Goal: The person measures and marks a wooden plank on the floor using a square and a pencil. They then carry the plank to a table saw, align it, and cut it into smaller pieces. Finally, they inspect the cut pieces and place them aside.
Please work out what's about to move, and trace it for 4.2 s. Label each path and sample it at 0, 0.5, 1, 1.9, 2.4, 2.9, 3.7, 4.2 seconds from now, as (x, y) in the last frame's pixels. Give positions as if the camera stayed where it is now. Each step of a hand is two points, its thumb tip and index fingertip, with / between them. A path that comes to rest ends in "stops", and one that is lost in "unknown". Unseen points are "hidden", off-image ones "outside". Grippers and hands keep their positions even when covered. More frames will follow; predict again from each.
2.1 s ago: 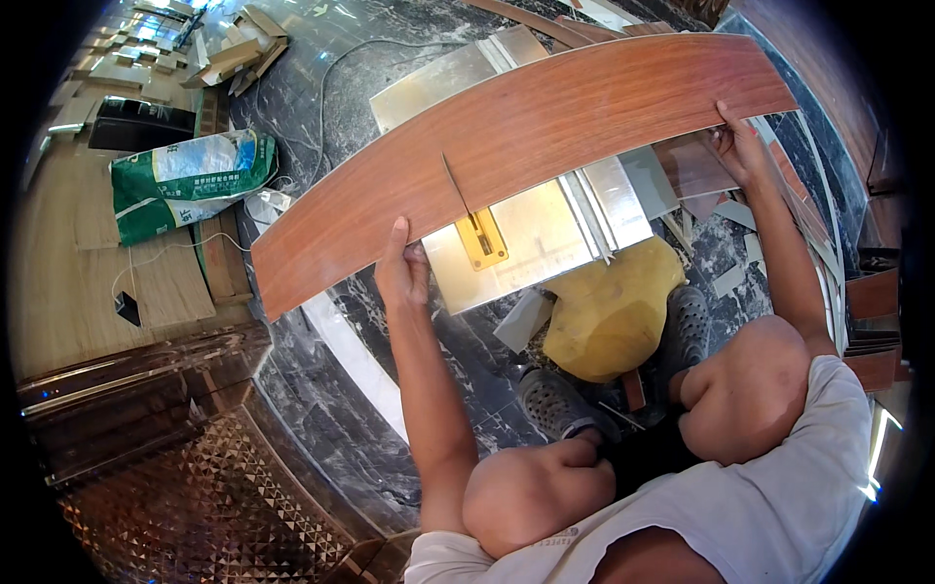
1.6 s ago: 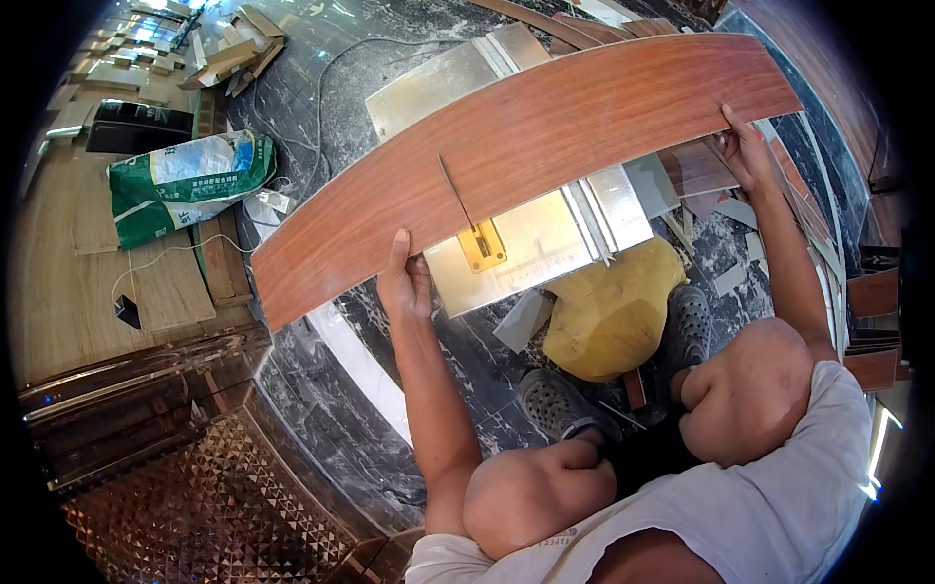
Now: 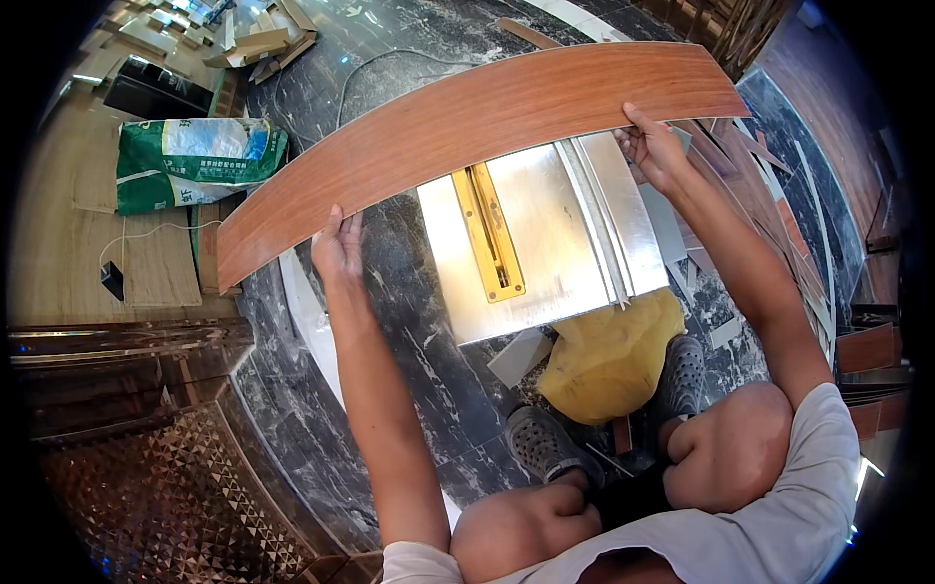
long reddish wooden plank: (470, 118) (474, 122) (481, 128) (473, 126) (481, 147) (495, 170) (505, 196) (505, 198)
red pencil: hidden hidden hidden hidden hidden (693, 191) (704, 224) (707, 226)
right hand: (627, 106)/(623, 112) (629, 112)/(624, 118) (635, 124)/(628, 128) (633, 119)/(628, 121) (647, 141)/(640, 145) (658, 167)/(652, 171) (669, 194)/(662, 201) (672, 196)/(666, 202)

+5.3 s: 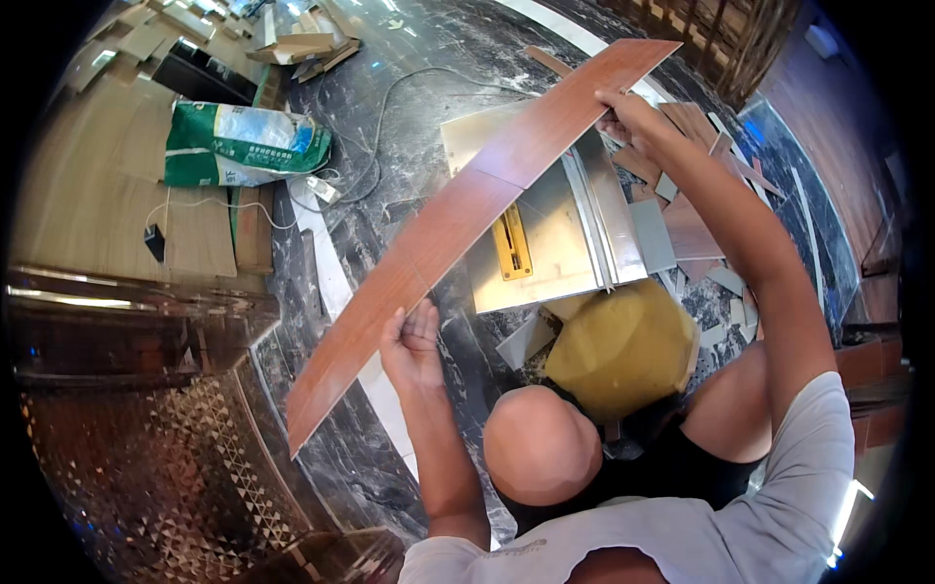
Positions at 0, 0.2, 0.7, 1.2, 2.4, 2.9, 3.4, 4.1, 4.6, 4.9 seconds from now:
long reddish wooden plank: (470, 207) (475, 214) (475, 239) (515, 298) (543, 246) (479, 246) (498, 234) (516, 236) stops
red pencil: hidden hidden (564, 119) (602, 232) (594, 221) (525, 278) (555, 285) (579, 290) stops
left hand: (399, 313)/(400, 304) (418, 324)/(421, 313) (424, 409)/(425, 383) (538, 383)/(523, 355) (512, 427)/(483, 386) (405, 442)/(393, 411) (457, 425)/(433, 400) (496, 422)/(469, 401) stops
right hand: (597, 91)/(599, 105) (574, 131)/(572, 141) (548, 132)/(548, 142) (602, 232)/(603, 263) (574, 235)/(579, 245) (516, 300)/(512, 289) (547, 300)/(549, 301) (576, 301)/(579, 306) stops

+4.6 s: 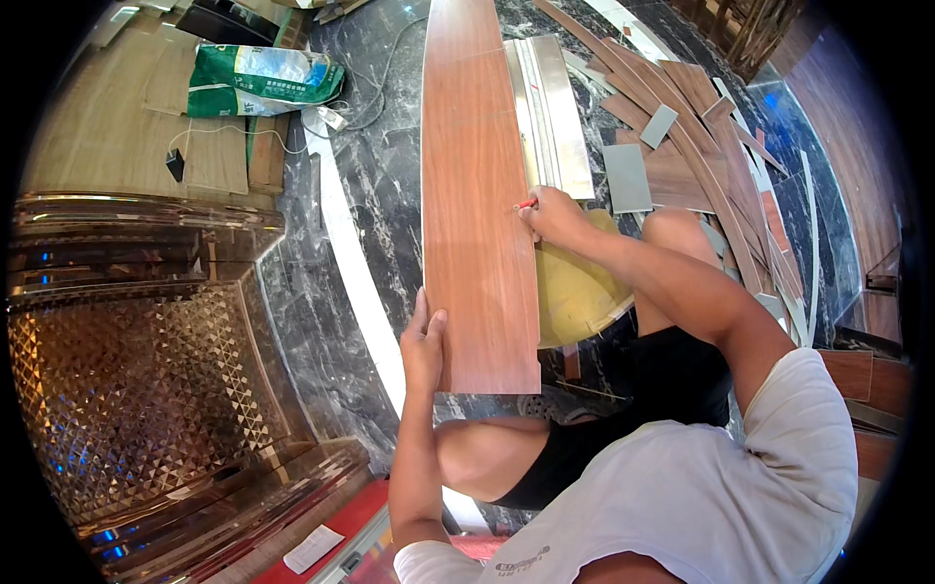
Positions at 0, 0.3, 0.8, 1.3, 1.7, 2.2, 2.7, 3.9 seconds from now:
red pencil: (527, 203) (529, 208) (527, 213) (533, 203) (532, 210) (532, 215) (527, 218) (529, 222)
right hand: (526, 208)/(533, 212) (529, 212)/(535, 217) (530, 217)/(537, 221) (528, 210)/(536, 214) (532, 216)/(541, 223) (535, 218)/(544, 224) stops

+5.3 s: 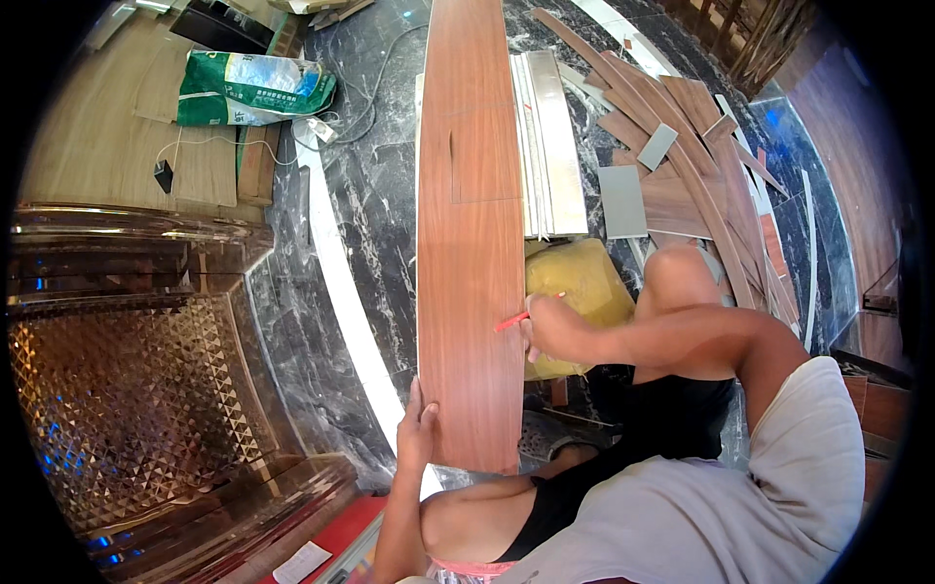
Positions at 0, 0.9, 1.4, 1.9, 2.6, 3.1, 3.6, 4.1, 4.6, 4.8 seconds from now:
long reddish wooden plank: (469, 219) (468, 236) (438, 243) (434, 230) (444, 203) (465, 201) (460, 204) stops
red pencil: (514, 320) (514, 340) (502, 226) (575, 235) (537, 63) (510, 66) stops
small rectangular plank offcut: hidden (488, 172) (481, 166) (531, 200) (613, 221) stops
left hand: (434, 405)/(416, 380) (426, 420)/(412, 396) (377, 422)/(367, 404) (357, 404)/(349, 386) (368, 383)/(360, 367) (404, 392)/(390, 371) (397, 387)/(383, 367) (383, 379)/(372, 360) (392, 385)/(380, 366) (392, 382)/(379, 362)
right hand: (529, 326)/(533, 328) (523, 347)/(536, 357) (503, 221)/(511, 202) (574, 255)/(569, 228) (527, 62)/(545, 69) (512, 72)/(522, 74) (515, 73)/(524, 74) (519, 73)/(526, 72) (514, 75)/(525, 74) (510, 74)/(526, 72)

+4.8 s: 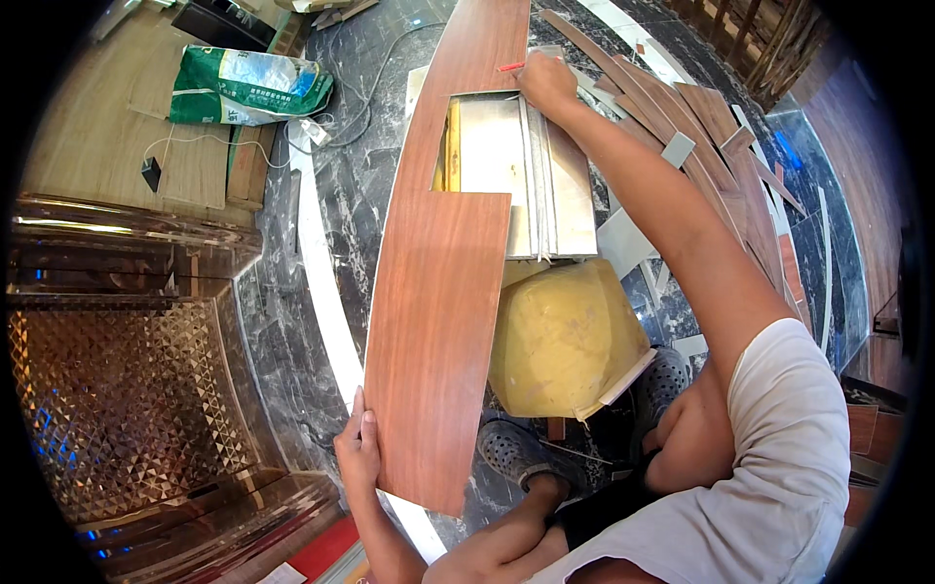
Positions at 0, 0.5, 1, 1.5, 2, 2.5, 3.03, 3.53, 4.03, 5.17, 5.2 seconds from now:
long reddish wooden plank: (446, 219) (446, 223) (443, 233) (447, 246) (449, 258) (444, 258) (413, 244) (417, 239) (408, 237) (396, 239) (397, 240)
red pencil: (511, 67) (511, 70) (516, 73) (513, 82) (517, 86) (525, 84) (485, 76) (482, 81) (488, 176) (468, 259) (477, 274)
left hand: (369, 413)/(356, 390) (366, 413)/(354, 390) (358, 417)/(348, 393) (367, 431)/(356, 408) (370, 439)/(359, 416) (355, 443)/(346, 420) (317, 417)/(310, 397) (314, 417)/(308, 395) (300, 415)/(295, 394) (288, 402)/(283, 382) (288, 403)/(284, 383)
right hand: (513, 72)/(531, 70) (522, 76)/(531, 75) (525, 82)/(536, 83) (523, 91)/(535, 92) (520, 96)/(536, 98) (523, 97)/(535, 106) (463, 83)/(475, 98) (462, 71)/(478, 93) (476, 181)/(490, 174) (476, 283)/(505, 265) (481, 296)/(512, 275)

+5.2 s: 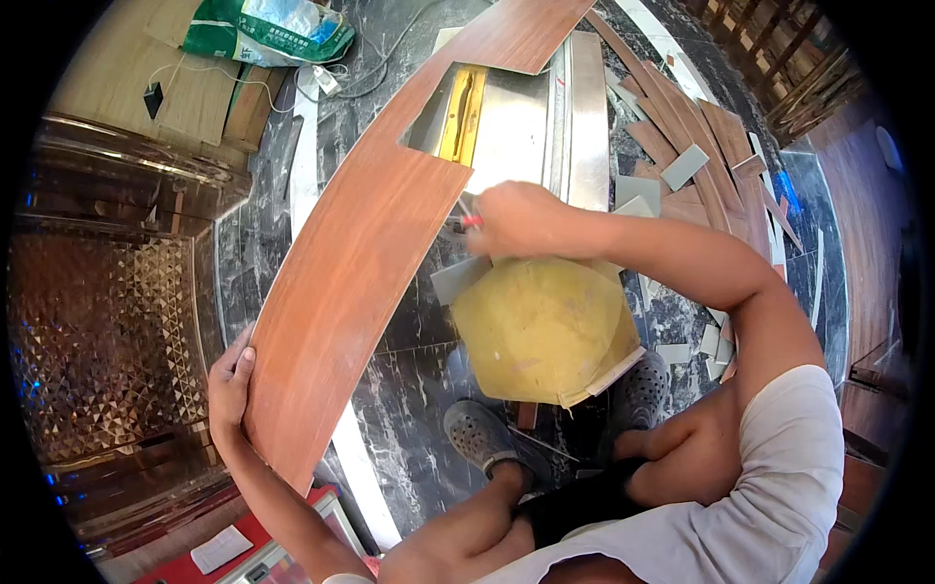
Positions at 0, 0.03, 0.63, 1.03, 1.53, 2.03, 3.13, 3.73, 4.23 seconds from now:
long reddish wooden plank: (394, 193) (395, 193) (441, 99) (449, 63) (457, 38) (451, 12) stops
red pencil: (470, 220) (477, 237) (555, 143) (680, 138) (648, 105) (681, 124) (623, 181) stops
left hand: (253, 350)/(251, 328) (253, 351)/(251, 329) (293, 268)/(306, 290) (282, 211)/(302, 230) (341, 119)/(351, 142) (385, 60)/(384, 76) (416, 53)/(394, 71) (414, 56)/(393, 76) (412, 58)/(388, 79)
right hand: (475, 246)/(507, 233) (478, 261)/(513, 245) (534, 154)/(558, 178) (664, 139)/(667, 158) (629, 105)/(637, 129) (662, 122)/(673, 145) (611, 169)/(617, 167) stops

